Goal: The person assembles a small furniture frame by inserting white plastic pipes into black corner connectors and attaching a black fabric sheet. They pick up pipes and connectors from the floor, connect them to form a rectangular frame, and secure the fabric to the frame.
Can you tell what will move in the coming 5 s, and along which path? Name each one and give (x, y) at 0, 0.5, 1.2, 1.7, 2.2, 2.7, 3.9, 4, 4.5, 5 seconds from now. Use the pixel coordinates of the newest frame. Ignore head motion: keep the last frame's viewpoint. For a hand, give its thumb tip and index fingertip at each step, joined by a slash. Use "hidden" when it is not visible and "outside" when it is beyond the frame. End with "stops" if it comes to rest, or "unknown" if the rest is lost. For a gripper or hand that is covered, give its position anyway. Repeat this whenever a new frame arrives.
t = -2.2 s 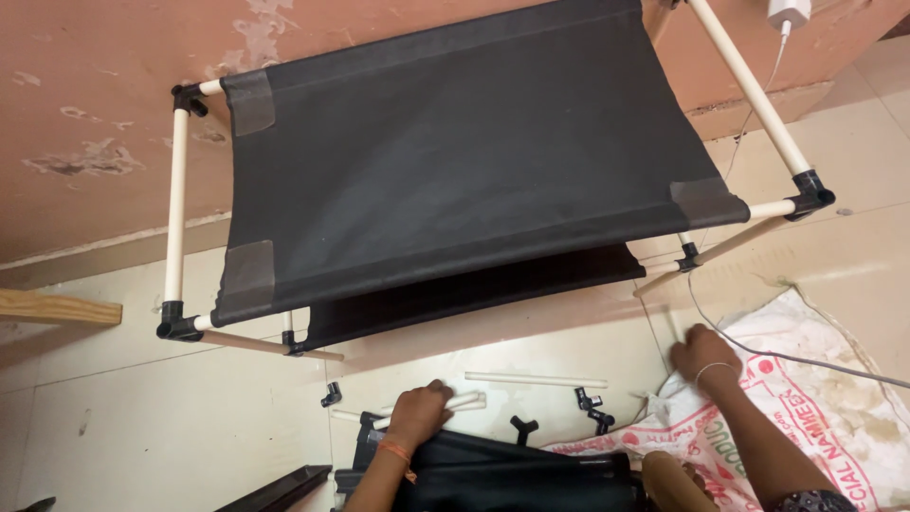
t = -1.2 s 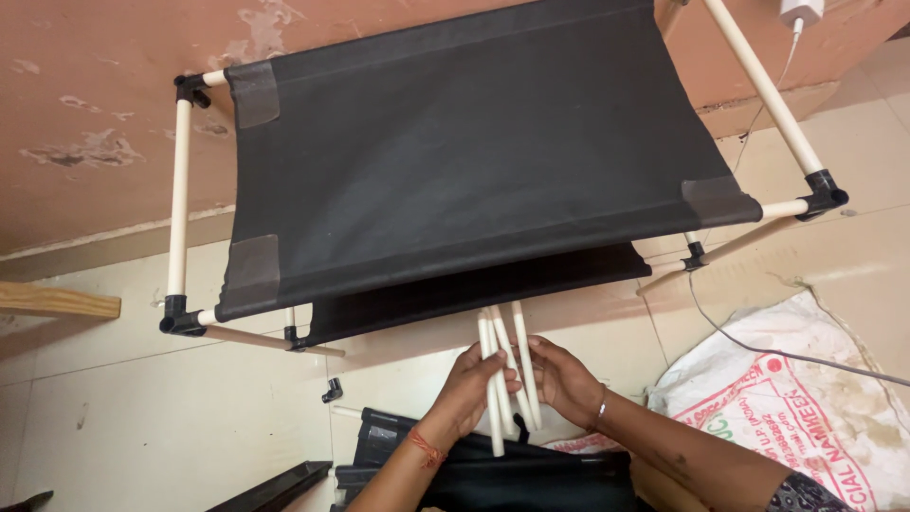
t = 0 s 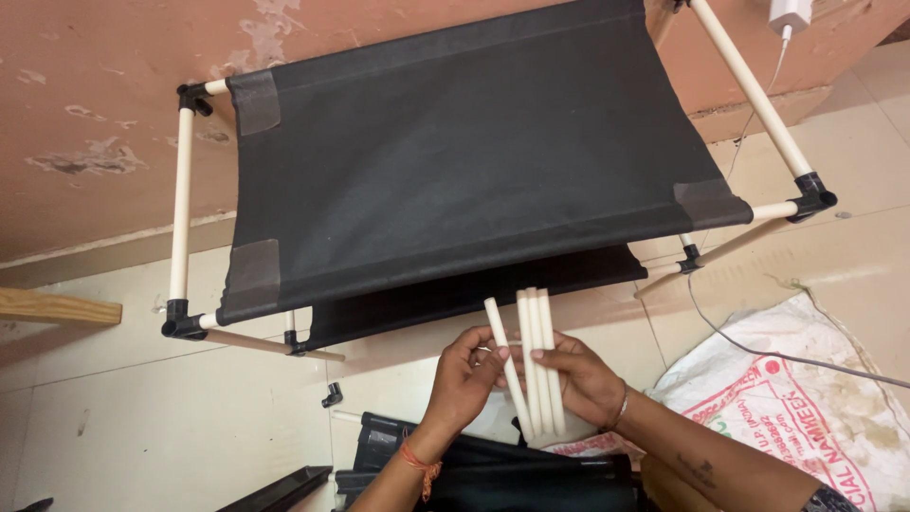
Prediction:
white plastic pipe: (509, 370) (512, 377) (488, 356) (287, 291) (100, 84) (113, 50) (104, 10) (105, 11) (107, 10) (107, 24)
white plastic pipe: (529, 363) (525, 377) (532, 343) (552, 314) (548, 292) (543, 296) stops
white plastic pipe: (552, 361) (544, 373) (553, 343) (557, 296) (551, 276) (545, 280) (537, 282) stops
white plastic pipe: (540, 361) (535, 374) (542, 340) (539, 293) (533, 275) (529, 278) (521, 283) stops
left hand: (507, 349)/(511, 337) (515, 356)/(506, 339) (490, 356)/(490, 344) (283, 289)/(276, 269) (112, 93)/(99, 91) (116, 60)/(99, 52) (107, 19)/(103, 10) (109, 18)/(105, 10) (117, 13)/(91, 20) (105, 32)/(91, 5)
right hand: (533, 352)/(510, 339) (517, 370)/(503, 353) (526, 351)/(517, 343) (524, 305)/(536, 258) (525, 285)/(534, 228) (525, 288)/(530, 231) (534, 290)/(527, 231) stops

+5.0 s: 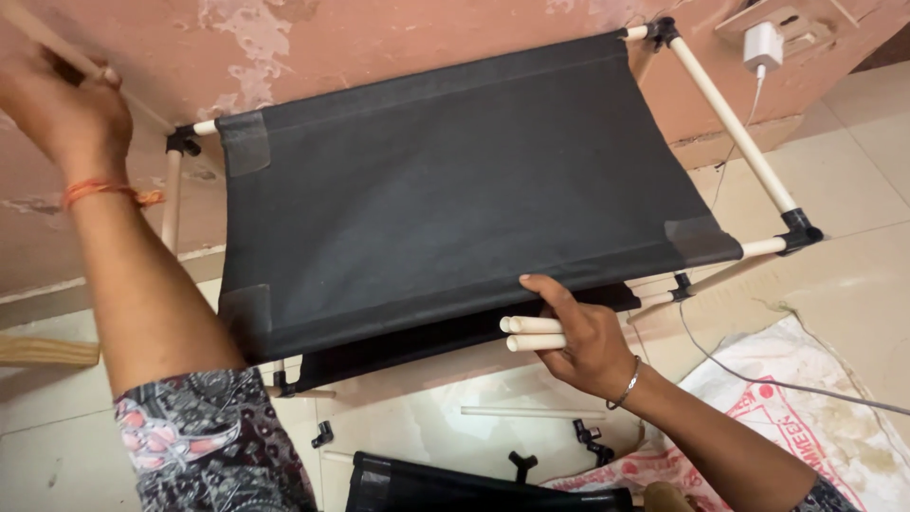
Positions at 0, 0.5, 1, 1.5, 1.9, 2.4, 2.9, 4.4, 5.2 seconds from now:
white plastic pipe: (92, 71) (90, 62) (81, 60) (89, 66) (89, 64) (93, 64) (87, 63) (70, 104) (70, 104)
white plastic pipe: (539, 341) (535, 345) (533, 346) (532, 348) (531, 348) (530, 350) (526, 351) (43, 497) (31, 484)
white plastic pipe: (539, 326) (535, 328) (533, 329) (532, 331) (532, 331) (531, 334) (527, 336) (577, 326) (569, 319)
white plastic pipe: (522, 326) (518, 329) (516, 330) (515, 333) (515, 333) (514, 336) (509, 337) (559, 310) (549, 306)
left hand: (90, 79)/(76, 53) (105, 67)/(84, 58) (110, 84)/(87, 70) (118, 94)/(110, 81) (122, 93)/(101, 84) (137, 90)/(105, 90) (140, 106)/(109, 99) (31, 504)/(17, 464) (40, 480)/(2, 470)
right hand: (532, 337)/(527, 276) (535, 339)/(532, 276) (537, 342)/(528, 275) (539, 345)/(530, 276) (540, 343)/(531, 275) (538, 344)/(533, 275) (536, 342)/(534, 275) (547, 324)/(552, 284) (547, 310)/(544, 278)

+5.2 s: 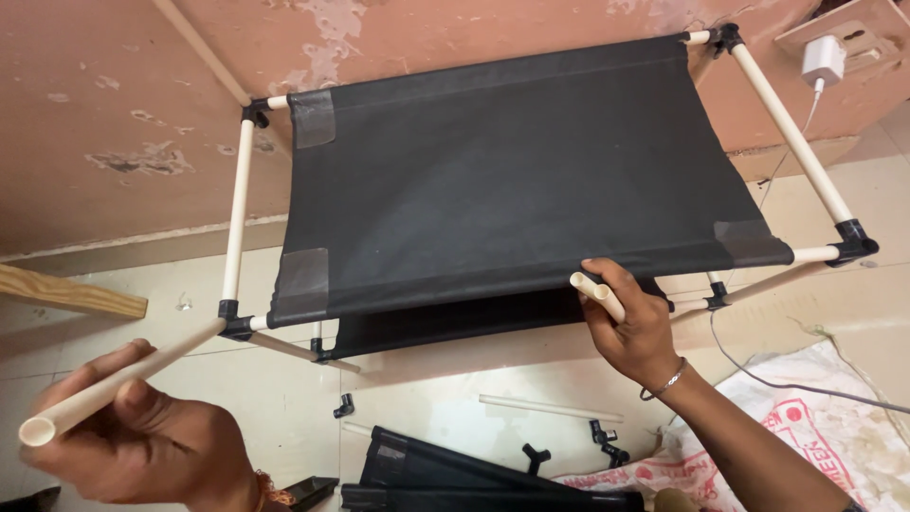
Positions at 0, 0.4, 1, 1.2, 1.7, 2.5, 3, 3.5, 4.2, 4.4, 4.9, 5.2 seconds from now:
white plastic pipe: (125, 380) (110, 349) (102, 305) (103, 310) (110, 292) (108, 290) (113, 291) (108, 297) stops
white plastic pipe: (610, 303) (606, 302) (603, 304) (600, 304) (598, 304) (596, 305) (595, 308) stops
white plastic pipe: (590, 289) (586, 289) (581, 290) (579, 289) (577, 290) (576, 293) (574, 295) stops
left hand: (134, 376)/(101, 364) (158, 331)/(135, 334) (192, 315)/(184, 313) (190, 315)/(182, 314) (204, 309)/(189, 313) (214, 312)/(210, 303) (210, 309)/(207, 308) (215, 315)/(222, 309) (218, 307)/(222, 312) (218, 309)/(225, 312) (215, 309)/(225, 308) (211, 312)/(223, 309)

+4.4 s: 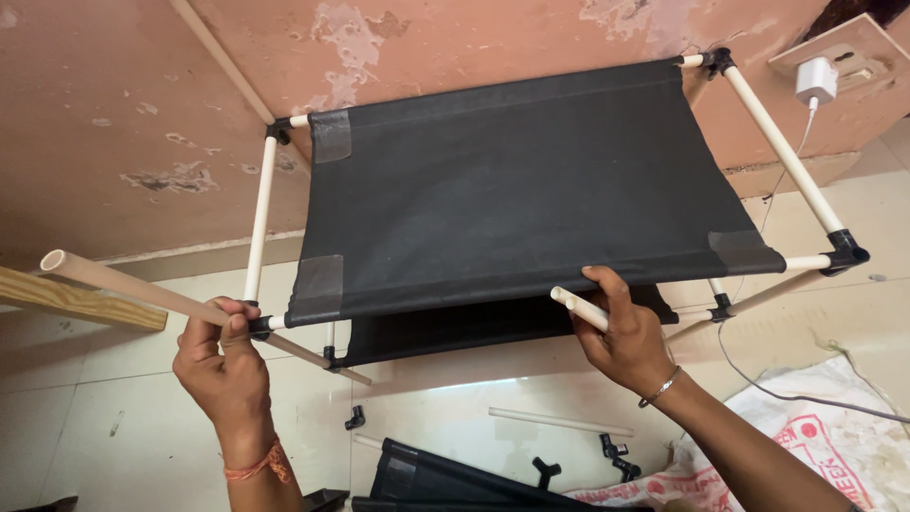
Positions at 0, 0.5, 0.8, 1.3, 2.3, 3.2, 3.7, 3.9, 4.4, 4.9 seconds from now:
white plastic pipe: (590, 314) (588, 315) (588, 316) (586, 317) (624, 356) (731, 201) (750, 14) (746, 16) (758, 24) (758, 25)
white plastic pipe: (570, 302) (570, 302) (569, 303) (567, 306) (604, 353) (426, 297) (431, 299) (427, 299) stops
left hand: (240, 307)/(246, 311) (238, 307)/(246, 307) (234, 310)/(245, 307) (235, 305)/(232, 297) (580, 449)/(583, 430) (473, 349)/(481, 340) (472, 349)/(480, 343) (467, 351)/(475, 343) (462, 347)/(470, 339) (463, 346)/(471, 337)
right hand: (578, 314)/(593, 266) (578, 316)/(593, 267) (577, 315)/(592, 267) (576, 321)/(598, 268) (606, 352)/(572, 359) (686, 198)/(706, 187) (741, 20)/(756, 11) (767, 13)/outside (791, 14)/(797, 2) (802, 12)/(794, 18)

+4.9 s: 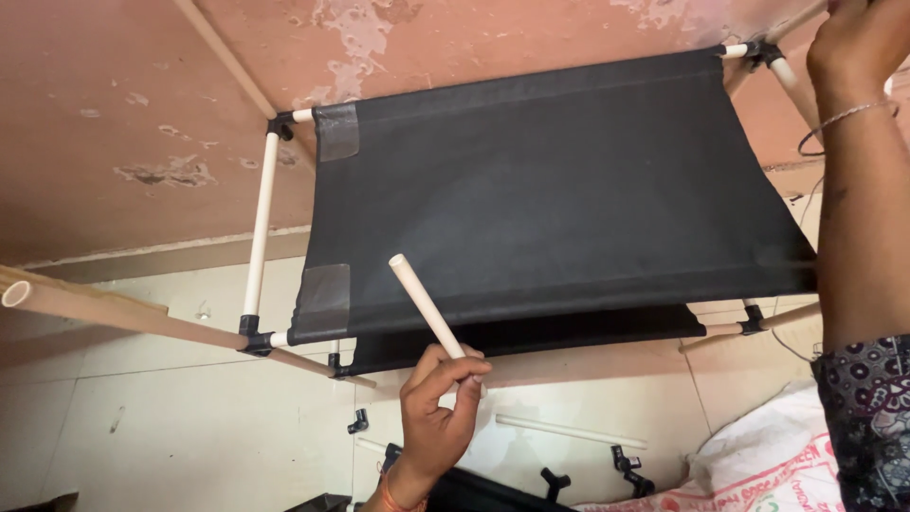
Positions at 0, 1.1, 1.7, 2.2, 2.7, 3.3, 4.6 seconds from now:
white plastic pipe: (435, 320) (467, 290) (467, 290) (465, 289) (464, 288) (405, 289) (447, 301)
left hand: (478, 373)/(486, 365) (476, 330)/(480, 319) (475, 335)/(483, 320) (480, 334)/(482, 321) (478, 334)/(480, 322) (463, 333)/(432, 311) (484, 347)/(476, 333)
right hand: (854, 2)/(844, 9) (808, 4)/(833, 5) (811, 10)/(809, 1) (801, 16)/(815, 16) (793, 20)/(805, 27) (612, 252)/(617, 195) (596, 311)/(599, 277)

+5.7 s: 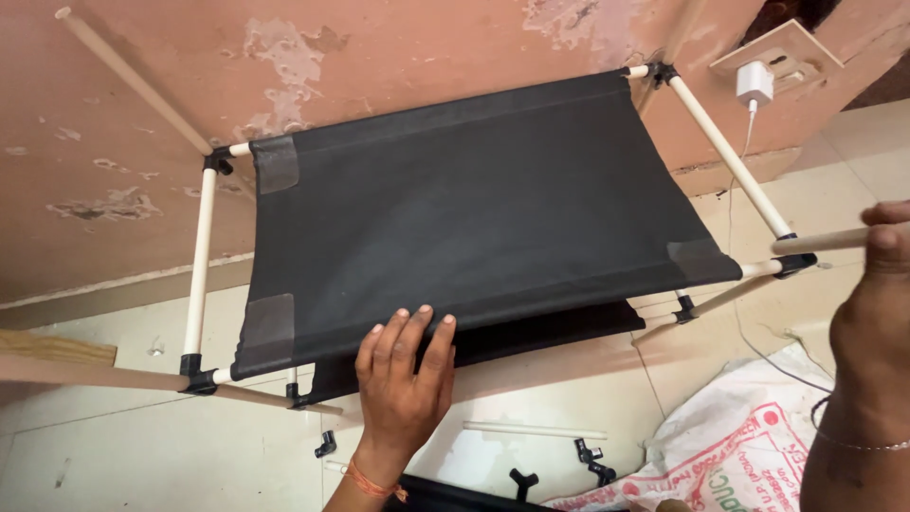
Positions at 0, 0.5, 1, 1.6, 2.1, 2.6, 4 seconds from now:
white plastic pipe: (846, 239) (864, 244) (861, 238) (859, 232) (862, 227) stops
left hand: (449, 345)/(449, 318) (450, 343)/(451, 316) (449, 342)/(452, 315) (449, 341)/(452, 313) (448, 339)/(451, 312) (441, 338)/(453, 313) (436, 329)/(452, 309)
right hand: (889, 222)/(861, 219) outside/(882, 228) unknown

